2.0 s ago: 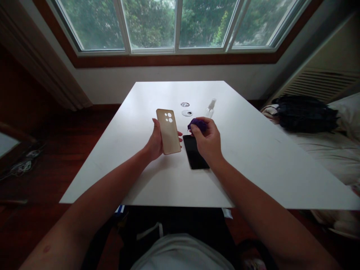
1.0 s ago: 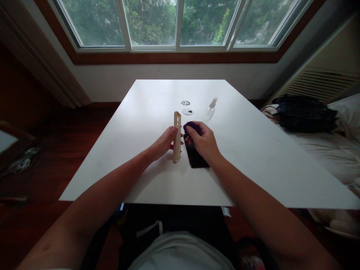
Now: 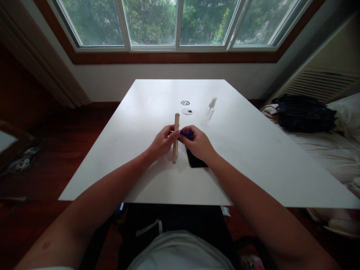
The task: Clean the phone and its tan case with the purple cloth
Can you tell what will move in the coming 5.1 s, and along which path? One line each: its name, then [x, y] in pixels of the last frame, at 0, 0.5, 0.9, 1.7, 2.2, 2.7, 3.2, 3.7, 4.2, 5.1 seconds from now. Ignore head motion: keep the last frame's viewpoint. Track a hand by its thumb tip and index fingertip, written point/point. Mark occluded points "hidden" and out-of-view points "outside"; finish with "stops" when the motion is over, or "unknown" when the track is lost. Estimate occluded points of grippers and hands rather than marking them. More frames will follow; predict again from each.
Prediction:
purple cloth: [187, 134] [183, 139] [181, 142] [179, 146] [189, 132] [183, 134] [184, 133] [181, 137] [180, 139] [181, 142]
left hand: [179, 129]/[181, 131] [176, 126]/[178, 129] [176, 126]/[178, 129] [172, 122]/[174, 128] [172, 122]/[174, 129] [172, 123]/[175, 130] [172, 123]/[175, 130] [170, 124]/[174, 131] [171, 125]/[175, 131] [175, 127]/[177, 130]
right hand: [178, 135]/[182, 133] [177, 141]/[179, 137] [179, 146]/[177, 141] [177, 150]/[172, 144] [182, 132]/[187, 130] [179, 133]/[180, 139] [176, 135]/[180, 134] [173, 140]/[177, 137] [177, 143]/[175, 143] [176, 146]/[177, 145]

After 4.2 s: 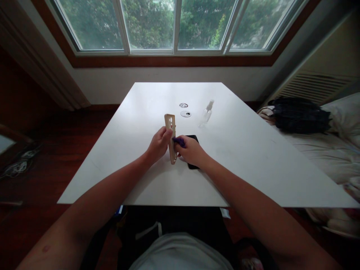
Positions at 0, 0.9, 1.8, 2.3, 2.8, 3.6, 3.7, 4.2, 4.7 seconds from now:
purple cloth: [179, 141] [179, 144] [179, 144] [179, 144] [178, 148] [176, 149] [176, 149] [182, 138] [178, 145]
left hand: [170, 128]/[174, 133] [173, 130]/[175, 132] [174, 131]/[174, 132] [174, 131]/[174, 132] [174, 130]/[174, 133] [172, 129]/[173, 132] [172, 129]/[174, 131] [178, 134]/[177, 136] [169, 131]/[174, 128]

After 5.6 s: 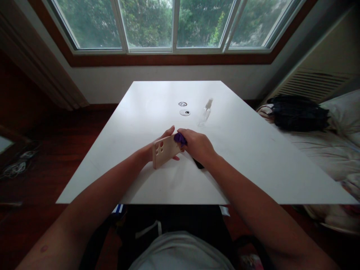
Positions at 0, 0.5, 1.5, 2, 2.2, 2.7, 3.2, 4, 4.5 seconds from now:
tan phone case: [167, 149] [170, 152] [172, 148] [172, 147] [171, 147] [173, 151] [173, 151] [173, 144] [184, 136]
purple cloth: [180, 139] [184, 136] [185, 135] [187, 133] [185, 133] [186, 135] [187, 135] [186, 135] [195, 132]
left hand: [175, 125]/[185, 143] [179, 130]/[185, 145] [179, 134]/[183, 128] [175, 127]/[180, 131] [174, 126]/[181, 133] [179, 137]/[183, 128] [179, 139]/[182, 127] [173, 135]/[177, 121] [183, 150]/[185, 132]
right hand: [183, 142]/[177, 134] [186, 140]/[179, 128] [179, 136]/[176, 134] [181, 133]/[183, 132] [181, 135]/[182, 131] [180, 135]/[183, 135] [179, 135]/[183, 139] [178, 135]/[178, 135] [185, 132]/[185, 126]

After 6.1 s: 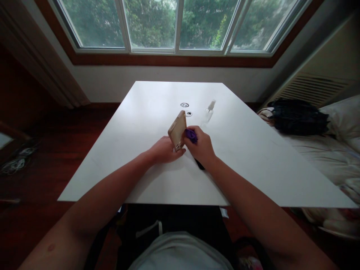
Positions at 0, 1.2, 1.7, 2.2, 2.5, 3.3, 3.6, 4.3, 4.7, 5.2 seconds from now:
tan phone case: [178, 131] [187, 123] [180, 123] [175, 123] [185, 124] [188, 122] [186, 122] [182, 125] [183, 125] [179, 122]
left hand: [184, 150]/[182, 149] [178, 141]/[178, 138] [174, 135]/[175, 131] [171, 134]/[172, 129] [177, 137]/[177, 134] [181, 135]/[179, 136] [179, 134]/[178, 133] [182, 138]/[175, 145] [182, 137]/[175, 145] [180, 133]/[173, 144]
right hand: [184, 138]/[185, 131] [188, 132]/[192, 132] [186, 135]/[191, 135] [182, 139]/[187, 135] [188, 133]/[193, 134] [190, 131]/[195, 133] [189, 131]/[194, 134] [187, 134]/[186, 131] [184, 135]/[183, 132] [182, 137]/[181, 136]

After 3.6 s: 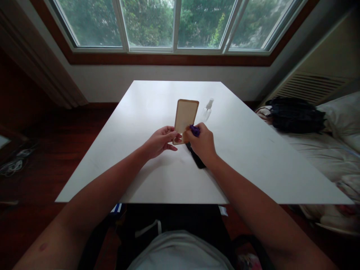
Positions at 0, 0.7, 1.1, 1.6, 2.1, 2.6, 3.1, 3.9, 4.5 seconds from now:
tan phone case: [185, 121] [181, 124] [182, 124] [178, 121] [184, 126] [176, 121] [174, 123] [179, 125] [183, 127]
purple cloth: [195, 130] [191, 132] [188, 133] [186, 135] [194, 129] [188, 134] [180, 143] [188, 133] [195, 127]
left hand: [178, 133]/[177, 132] [181, 137]/[174, 144] [181, 135]/[174, 144] [179, 132]/[172, 143] [182, 138]/[175, 146] [178, 132]/[171, 143] [178, 133]/[174, 144] [180, 134]/[173, 147] [181, 139]/[176, 148]
right hand: [188, 130]/[193, 133] [186, 132]/[185, 129] [183, 134]/[182, 131] [181, 135]/[180, 135] [189, 130]/[187, 125] [181, 132]/[183, 140] [175, 139]/[178, 147] [183, 134]/[183, 126] [190, 127]/[195, 121]

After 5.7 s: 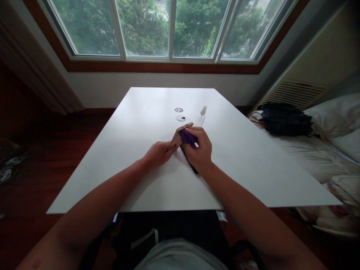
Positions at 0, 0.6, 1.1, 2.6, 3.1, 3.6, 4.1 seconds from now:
purple cloth: [188, 137] [190, 134] [180, 143] [183, 135] [191, 128] [191, 130] [179, 141]
left hand: [177, 147]/[172, 154] [176, 146]/[170, 155] [174, 146]/[174, 153] [174, 141]/[172, 158] [174, 139]/[169, 158] [175, 141]/[171, 158] [172, 136]/[170, 127]
right hand: [185, 139]/[184, 131] [184, 133]/[188, 134] [178, 146]/[179, 145] [183, 140]/[181, 135] [192, 133]/[189, 128] [188, 130]/[189, 130] [178, 144]/[180, 145]

